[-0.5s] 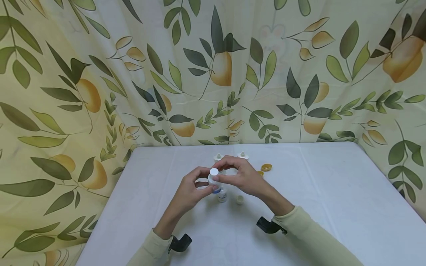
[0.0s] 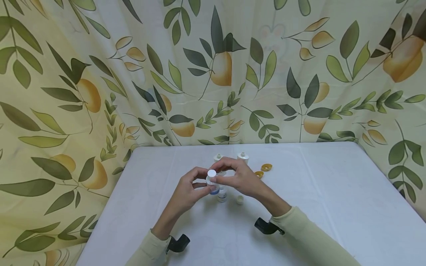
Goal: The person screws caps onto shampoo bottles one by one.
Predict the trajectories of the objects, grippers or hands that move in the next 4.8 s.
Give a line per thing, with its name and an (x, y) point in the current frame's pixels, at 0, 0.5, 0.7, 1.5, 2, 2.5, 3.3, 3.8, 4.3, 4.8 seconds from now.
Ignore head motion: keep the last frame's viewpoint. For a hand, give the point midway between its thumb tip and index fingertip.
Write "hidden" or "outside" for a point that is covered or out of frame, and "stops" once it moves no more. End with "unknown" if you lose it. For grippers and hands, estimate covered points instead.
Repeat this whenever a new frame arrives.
small white capped bottle with blue label: (212, 183) (212, 184) (212, 185) (206, 188) (202, 188) (197, 192) (191, 197) (188, 199) stops
left hand: (222, 181) (221, 181) (220, 182) (215, 184) (211, 185) (206, 188) (197, 194) (194, 196) (193, 197) (191, 198)
right hand: (218, 175) (217, 177) (217, 177) (211, 180) (207, 181) (202, 185) (195, 189) (192, 192) (190, 193) (189, 195)

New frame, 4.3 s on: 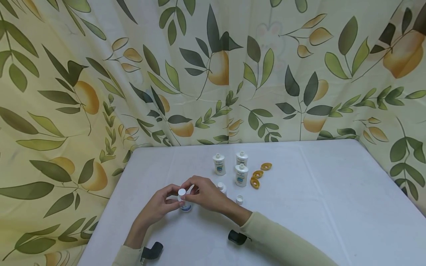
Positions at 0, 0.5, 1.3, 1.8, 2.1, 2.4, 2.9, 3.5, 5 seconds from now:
left hand: (192, 198) (190, 199) (189, 200) (191, 193) (196, 187) (202, 180) (211, 174) (220, 175) (226, 183)
right hand: (189, 194) (188, 195) (185, 197) (190, 192) (197, 178) (206, 170) (219, 166) (229, 173) (243, 193)

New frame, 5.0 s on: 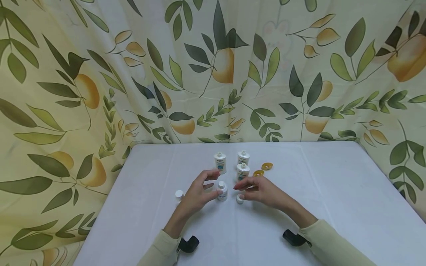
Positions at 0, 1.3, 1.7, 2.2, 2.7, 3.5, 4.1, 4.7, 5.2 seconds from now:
small white shampoo bottle with pale label: (222, 191) (222, 191) (222, 190) (221, 185) (221, 181) (221, 171) (223, 168) (227, 169) (229, 172)
white screw cap: (240, 199) (241, 199) (241, 197) (240, 190) (239, 178) (241, 167) (243, 159) (238, 156) (234, 156)
left hand: (228, 182) (231, 189) (231, 189) (231, 184) (231, 179) (230, 169) (232, 166) (236, 167) (238, 169)
right hand: (245, 192) (246, 199) (247, 197) (246, 191) (244, 180) (247, 168) (249, 159) (245, 155) (241, 154)

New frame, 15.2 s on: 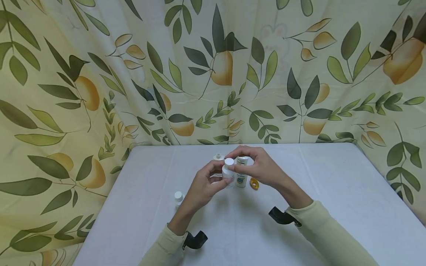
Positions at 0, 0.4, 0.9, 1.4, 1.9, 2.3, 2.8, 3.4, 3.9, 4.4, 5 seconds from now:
small white shampoo bottle with pale label: (228, 173) (228, 175) (228, 178) (226, 180) (222, 182) (217, 184) (212, 187) (205, 189) (200, 194) (197, 198) (196, 200)
white screw cap: (229, 163) (229, 168) (228, 172) (226, 175) (222, 178) (218, 179) (212, 182) (205, 183) (199, 186) (196, 190) (195, 193)
left hand: (238, 172) (239, 173) (238, 176) (236, 180) (232, 182) (227, 184) (222, 188) (215, 189) (209, 192) (207, 194) (206, 198)
right hand: (235, 164) (235, 168) (235, 173) (232, 176) (228, 178) (223, 180) (219, 183) (211, 183) (206, 186) (202, 190) (201, 192)

